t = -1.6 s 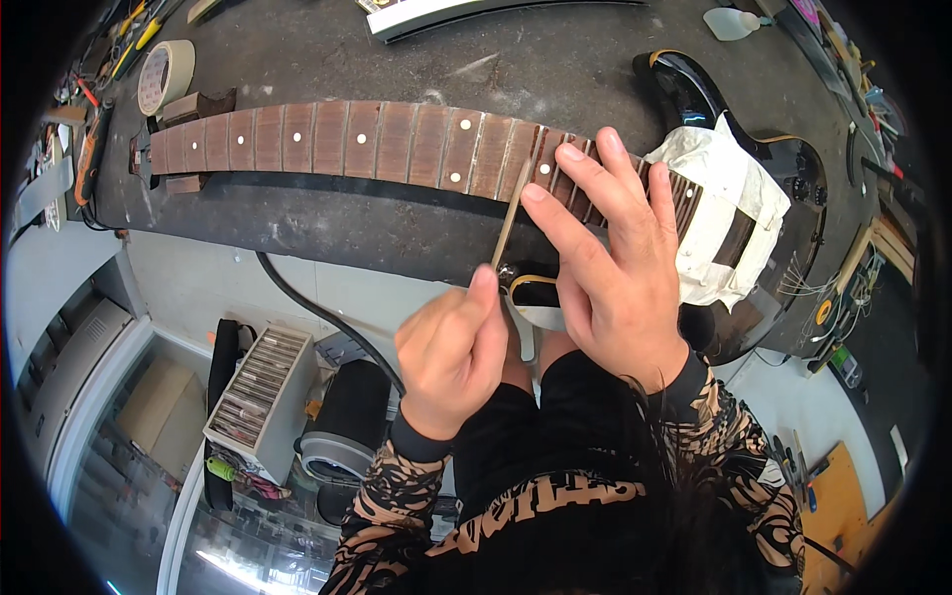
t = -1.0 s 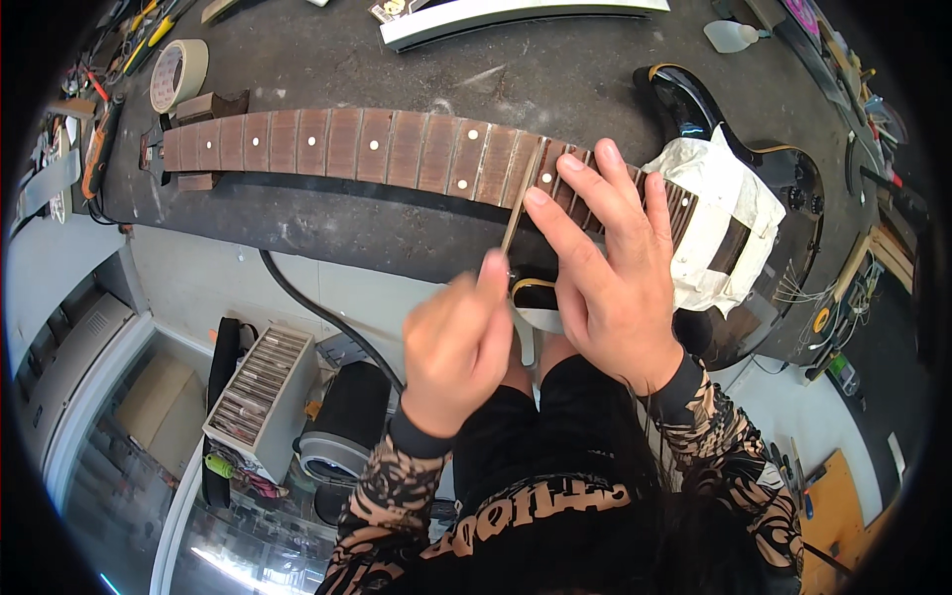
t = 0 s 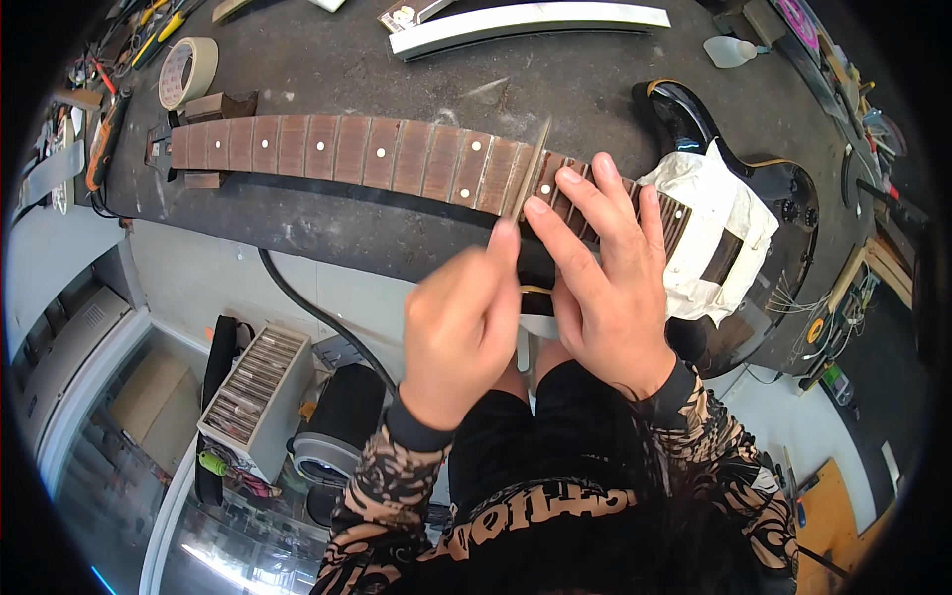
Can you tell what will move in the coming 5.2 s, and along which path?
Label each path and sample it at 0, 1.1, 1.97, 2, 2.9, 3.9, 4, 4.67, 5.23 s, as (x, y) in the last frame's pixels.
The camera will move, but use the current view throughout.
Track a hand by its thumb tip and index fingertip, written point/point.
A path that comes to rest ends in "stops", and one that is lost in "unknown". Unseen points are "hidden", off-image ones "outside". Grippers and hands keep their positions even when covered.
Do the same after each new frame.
thin metal fret file: (530, 174) (499, 254) (527, 179) (523, 205) (495, 263) (495, 276) (497, 271) (495, 281) (531, 241)
left hand: (500, 270)/(512, 228) (483, 317)/(489, 273) (499, 281)/(507, 232) (497, 287)/(505, 240) (478, 331)/(483, 303) (466, 336)/(481, 311) (468, 332)/(482, 310) (480, 340)/(480, 311) (518, 316)/(503, 287)
right hand: (572, 263)/(532, 203) (567, 267)/(523, 218) (577, 264)/(537, 222) (577, 264)/(539, 224) (585, 258)/(541, 228) (583, 257)/(540, 228) (585, 257)/(541, 229) (584, 258)/(544, 229) (584, 266)/(542, 221)

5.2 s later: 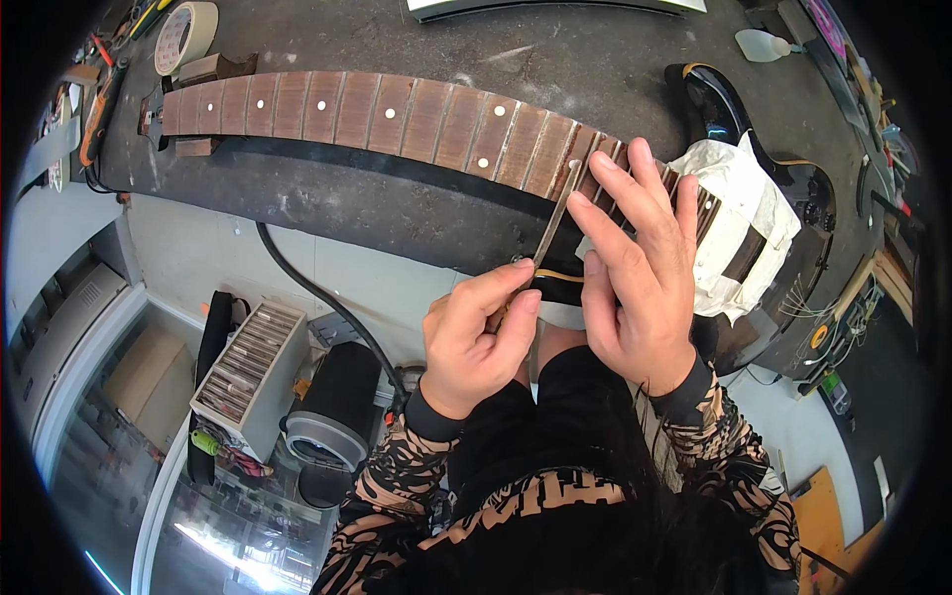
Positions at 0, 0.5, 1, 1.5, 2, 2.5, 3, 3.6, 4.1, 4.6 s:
thin metal fret file: (555, 220) (547, 221) (555, 203) (551, 202) (552, 205) (525, 263) (558, 193) (532, 256) (538, 234) (532, 256)
left hand: (534, 300)/(521, 269) (518, 285)/(518, 251) (519, 279)/(534, 241) (517, 283)/(527, 239) (521, 284)/(535, 241) (495, 323)/(514, 300) (525, 279)/(540, 235) (497, 319)/(515, 301) (514, 300)/(527, 263) (498, 319)/(517, 301)

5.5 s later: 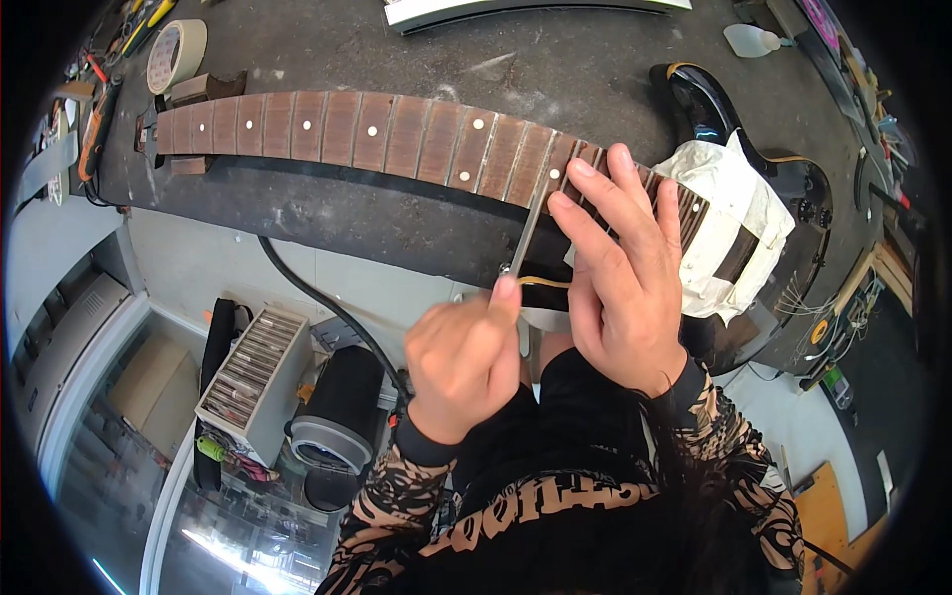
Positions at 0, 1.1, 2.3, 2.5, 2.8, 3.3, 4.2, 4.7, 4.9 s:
thin metal fret file: (528, 231) (551, 140) (522, 235) (562, 133) (562, 134) (525, 237) (571, 137) (523, 235) (554, 178)
left hand: (505, 309)/(514, 268) (521, 246)/(538, 191) (499, 310)/(512, 268) (531, 244)/(547, 191) (530, 247)/(551, 186) (505, 305)/(516, 265) (534, 245)/(550, 190) (502, 301)/(515, 260) (523, 274)/(538, 225)
right hand: (603, 254)/(556, 201) (596, 262)/(562, 193) (599, 266)/(562, 195) (599, 263)/(564, 193) (597, 261)/(560, 195) (591, 259)/(553, 194) (600, 251)/(565, 184) (589, 257)/(548, 198) (605, 254)/(566, 194)

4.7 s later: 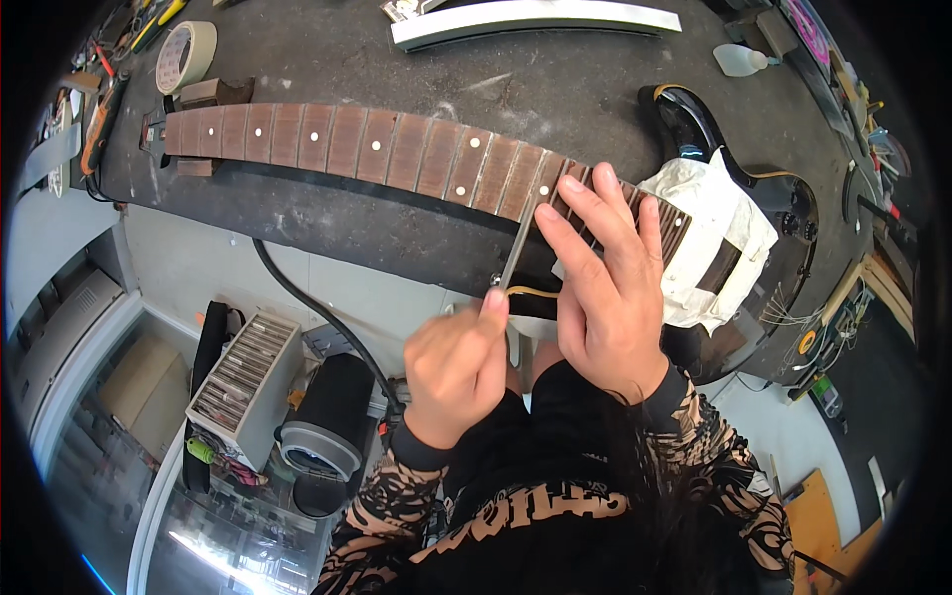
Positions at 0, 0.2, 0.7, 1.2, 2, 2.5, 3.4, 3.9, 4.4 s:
thin metal fret file: (518, 244) (549, 190) (529, 207) (550, 178) hidden hidden (315, 346) (261, 291) (359, 235)
yellow-handled paintbrush: hidden hidden hidden hidden outside outside (530, 327) (350, 349) (487, 452)
left hand: (496, 308)/(509, 268) (517, 281)/(533, 235) (502, 292)/(516, 249) (515, 275)/(531, 226) (393, 462)/(385, 450) (467, 471)/(463, 466) (317, 365)/(315, 350) (248, 317)/(255, 297) (332, 264)/(341, 246)
right hand: (581, 267)/(543, 209) (596, 264)/(560, 206) (582, 268)/(540, 215) (593, 263)/(560, 200) outside outside (595, 235)/(597, 218) (463, 285)/(460, 283) (525, 379)/(566, 369)

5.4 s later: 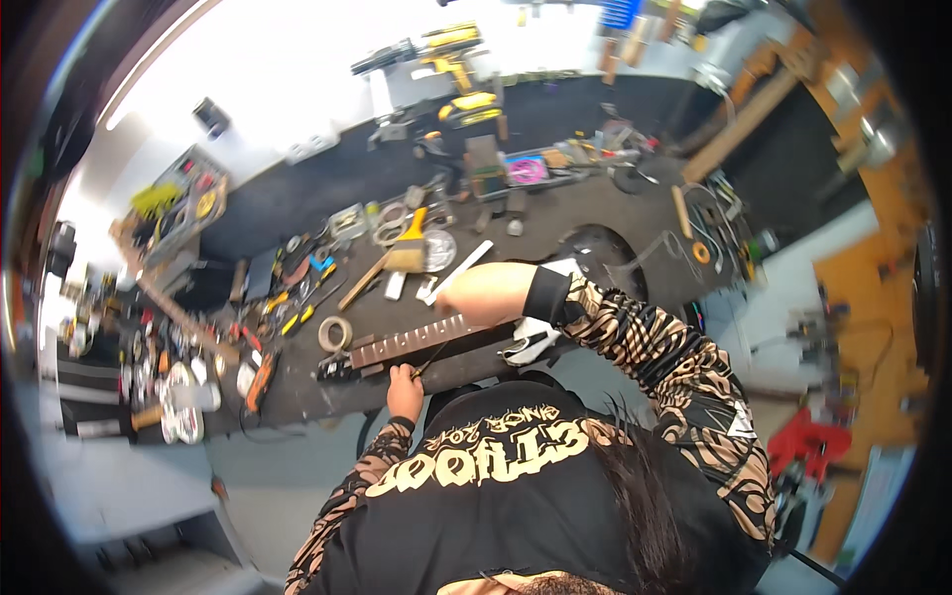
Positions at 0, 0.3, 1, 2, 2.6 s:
left hand: (417, 378)/(413, 372) (412, 371)/(407, 360) (484, 424)/(481, 415) (578, 546)/(576, 534) (565, 437)/(560, 427)
right hand: (472, 313)/(453, 311) (514, 387)/(507, 382) (482, 537)/(486, 533) (494, 583)/(494, 579) (476, 577)/(479, 575)

